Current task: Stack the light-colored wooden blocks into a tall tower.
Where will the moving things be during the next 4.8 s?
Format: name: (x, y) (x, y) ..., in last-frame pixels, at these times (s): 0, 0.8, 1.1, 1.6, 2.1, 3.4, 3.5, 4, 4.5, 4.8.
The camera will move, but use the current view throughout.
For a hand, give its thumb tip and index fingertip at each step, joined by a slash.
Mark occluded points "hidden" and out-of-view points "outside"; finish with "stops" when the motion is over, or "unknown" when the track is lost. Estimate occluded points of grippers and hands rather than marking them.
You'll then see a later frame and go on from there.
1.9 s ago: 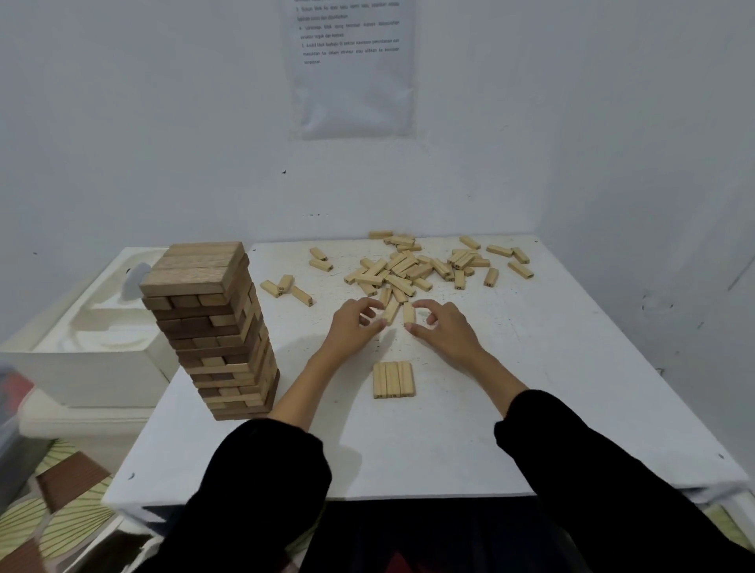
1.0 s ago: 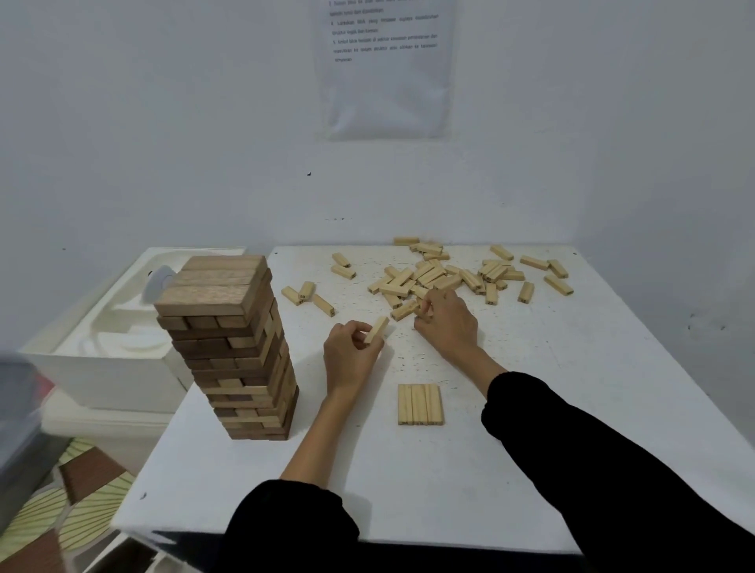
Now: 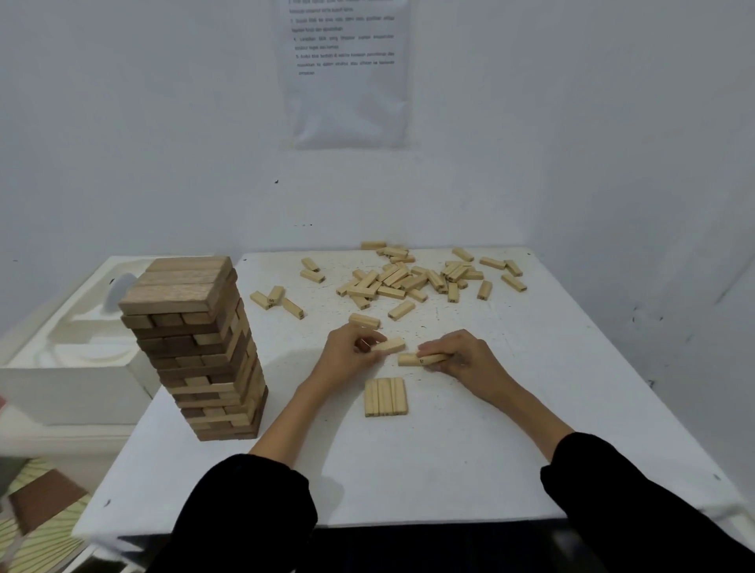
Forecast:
row of light wooden blocks: (386, 397) (386, 397) (386, 397) (386, 397) (386, 397) (486, 410) (514, 408) (554, 402) (564, 413) (564, 413)
light wooden block: (388, 346) (414, 348) stops
light wooden block: (433, 358) (424, 369) (416, 368) stops
left hand: (384, 350)/(386, 338) (394, 362)/(403, 341) (405, 355)/(407, 334) (400, 374)/(396, 335) (391, 382)/(388, 343) (492, 436)/(477, 390) (521, 434)/(503, 389) (557, 433)/(535, 373) (419, 363)/(379, 326) (419, 386)/(382, 333)
right hand: (431, 366)/(417, 352) (433, 376)/(429, 363) (424, 363)/(423, 354) (420, 374)/(423, 352) (415, 396)/(420, 354) (494, 431)/(483, 390) (520, 429)/(510, 390) (558, 422)/(545, 377) (439, 377)/(450, 333) (416, 382)/(432, 339)

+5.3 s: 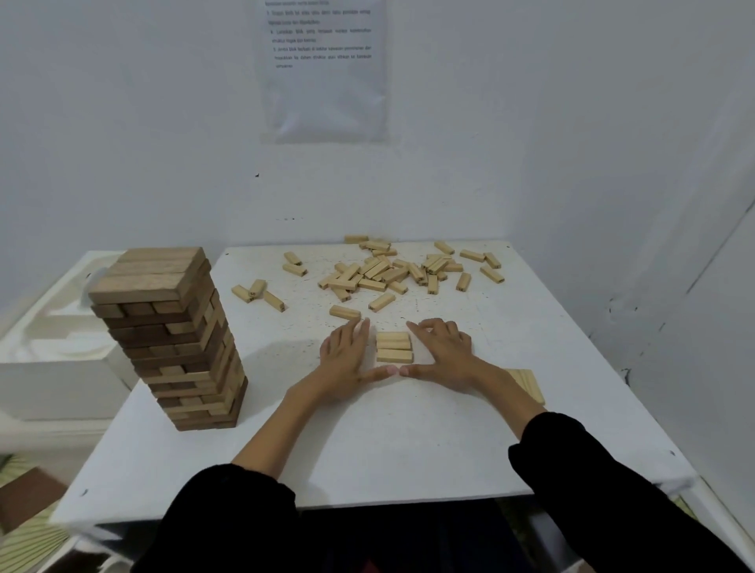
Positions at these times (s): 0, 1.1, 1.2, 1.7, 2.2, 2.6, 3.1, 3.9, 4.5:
light wooden block: (393, 337) (507, 354) (515, 359) (515, 369) stops
light wooden block: (394, 345) (511, 364) (519, 368) (519, 378) stops
light wooden block: (394, 356) (517, 375) (526, 379) (525, 390) stops
light wooden block: hidden hidden hidden hidden hidden hidden hidden (394, 283) (380, 302)
left hand: (401, 367)/(369, 316) (511, 383)/(496, 350) (518, 388)/(503, 354) (522, 400)/(504, 363) (519, 408)/(499, 364) (524, 406)/(499, 364) (416, 321)/(409, 312) (337, 319)/(339, 310) (343, 306)/(337, 303)
right hand: (396, 366)/(407, 317) (522, 384)/(512, 349) (531, 388)/(520, 353) (530, 399)/(520, 360) (534, 405)/(523, 363) (533, 404)/(521, 362) (479, 336)/(473, 319) (391, 287)/(394, 277) (382, 311)/(390, 312)

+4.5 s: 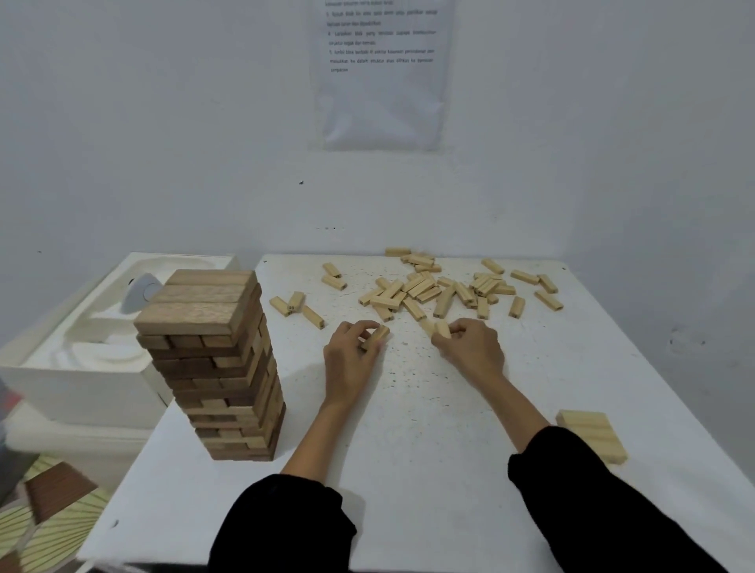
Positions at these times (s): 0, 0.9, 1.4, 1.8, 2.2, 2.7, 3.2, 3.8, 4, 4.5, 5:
light wooden block: (375, 338) (415, 431) (420, 424) (419, 423) (420, 426) (447, 421) (582, 417) (585, 425) (583, 426) stops
light wooden block: (429, 327) (434, 426) (434, 425) (434, 424) (434, 427) (462, 422) (599, 419) (602, 428) stops
light wooden block: (444, 330) (465, 427) (454, 425) (451, 425) (450, 430) (479, 424) (621, 423) (622, 431) (622, 435) (616, 433) (616, 433)
left hand: (389, 330)/(382, 326) (433, 458)/(414, 397) (439, 452)/(423, 398) (434, 449)/(428, 401) (440, 456)/(434, 407) (465, 452)/(460, 403) (601, 445)/(584, 396) (604, 452)/(586, 404) (606, 456)/(585, 407) (621, 486)/(584, 393) (626, 473)/(585, 388)
right hand: (431, 337)/(439, 339) (447, 449)/(454, 400) (444, 442)/(446, 397) (437, 451)/(438, 399) (441, 450)/(435, 405) (463, 442)/(458, 398) (613, 449)/(595, 397) (606, 452)/(596, 403) (606, 453)/(595, 405) (606, 465)/(590, 394) (601, 464)/(590, 408)

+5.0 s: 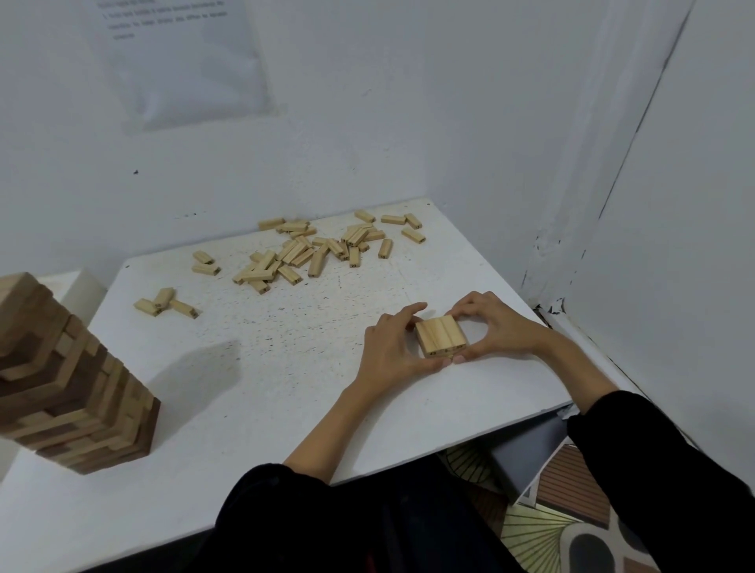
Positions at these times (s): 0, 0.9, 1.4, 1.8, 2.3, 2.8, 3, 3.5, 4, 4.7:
light wooden block: hidden hidden (309, 258) (276, 274) (261, 344) (279, 361) (284, 357) (289, 350) (295, 344) (295, 344)
light wooden block: (386, 248) (385, 249) (356, 254) (351, 254) (328, 367) (332, 343) (328, 347) (316, 344) (306, 364) (306, 364)
left hand: (453, 359)/(429, 302) (327, 269)/(324, 254) (315, 261)/(319, 259) (289, 275)/(290, 271) (269, 340)/(271, 337) (292, 380)/(280, 336) (300, 374)/(285, 339) (321, 344)/(280, 322) (311, 378)/(276, 307) (302, 381)/(274, 328)
right hand: (452, 360)/(441, 318) (376, 255)/(376, 242) (354, 261)/(345, 248) (357, 268)/(352, 262) (302, 368)/(301, 350) (314, 331)/(321, 318) (341, 372)/(318, 337) (358, 346)/(324, 315) (327, 379)/(330, 318) (306, 378)/(309, 313)

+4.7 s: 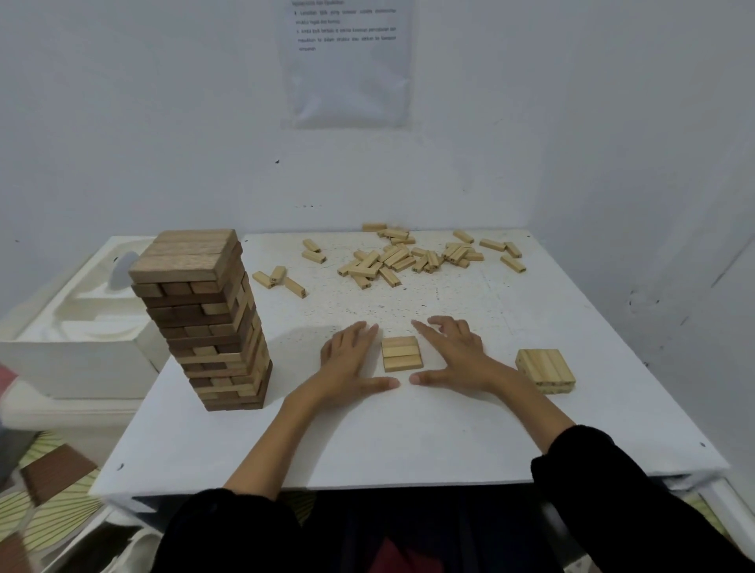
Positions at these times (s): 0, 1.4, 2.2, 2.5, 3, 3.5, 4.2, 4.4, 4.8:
light wooden block: (399, 341) (540, 347) stops
light wooden block: (401, 351) (545, 357) stops
light wooden block: (402, 363) (549, 368) (554, 373) stops
light wooden block: (513, 262) (513, 262) (513, 262) (513, 262) (513, 262) (513, 262) (472, 250) (471, 249) (462, 248)
left hand: (401, 378)/(378, 323) (543, 379)/(528, 341) (589, 389)/(514, 329) (594, 390)/(514, 330) (568, 366)/(503, 315) (446, 274)/(440, 258) (443, 258)/(427, 239) (436, 252)/(418, 236) (438, 259)/(417, 234)
right hand: (405, 376)/(413, 317) (555, 374)/(540, 333) (545, 414)/(555, 332) (540, 413)/(556, 330) (572, 381)/(560, 323) (514, 283)/(518, 257) (462, 261)/(462, 250) (456, 253)/(466, 248) (445, 258)/(463, 243)

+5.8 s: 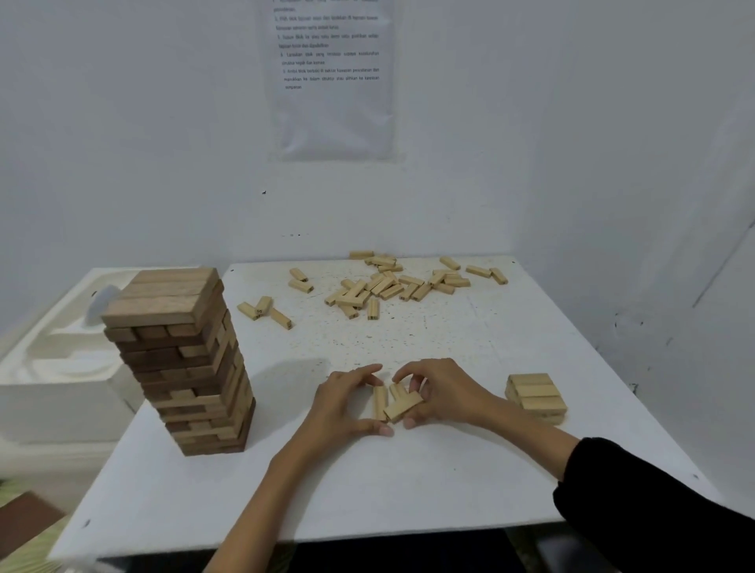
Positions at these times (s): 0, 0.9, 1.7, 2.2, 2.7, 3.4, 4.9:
light wooden block: (380, 403) (393, 402) (395, 398) (395, 400) (396, 395) (519, 380) (523, 388)
light wooden block: (398, 392) (408, 399) (410, 398) (409, 398) (409, 394) (534, 380) (539, 388)
light wooden block: (405, 406) (425, 393) (423, 398) (422, 398) (425, 395) (555, 380) (560, 388)
left hand: (398, 434)/(385, 365) (404, 419)/(395, 362) (414, 418)/(404, 360) (412, 420)/(404, 378) (410, 419)/(408, 376) (540, 400)/(525, 361) (546, 416)/(528, 356)
right hand: (401, 426)/(391, 380) (423, 383)/(431, 379) (416, 423)/(410, 377) (415, 421)/(409, 378) (418, 414)/(410, 375) (543, 400)/(529, 359) (556, 413)/(534, 370)

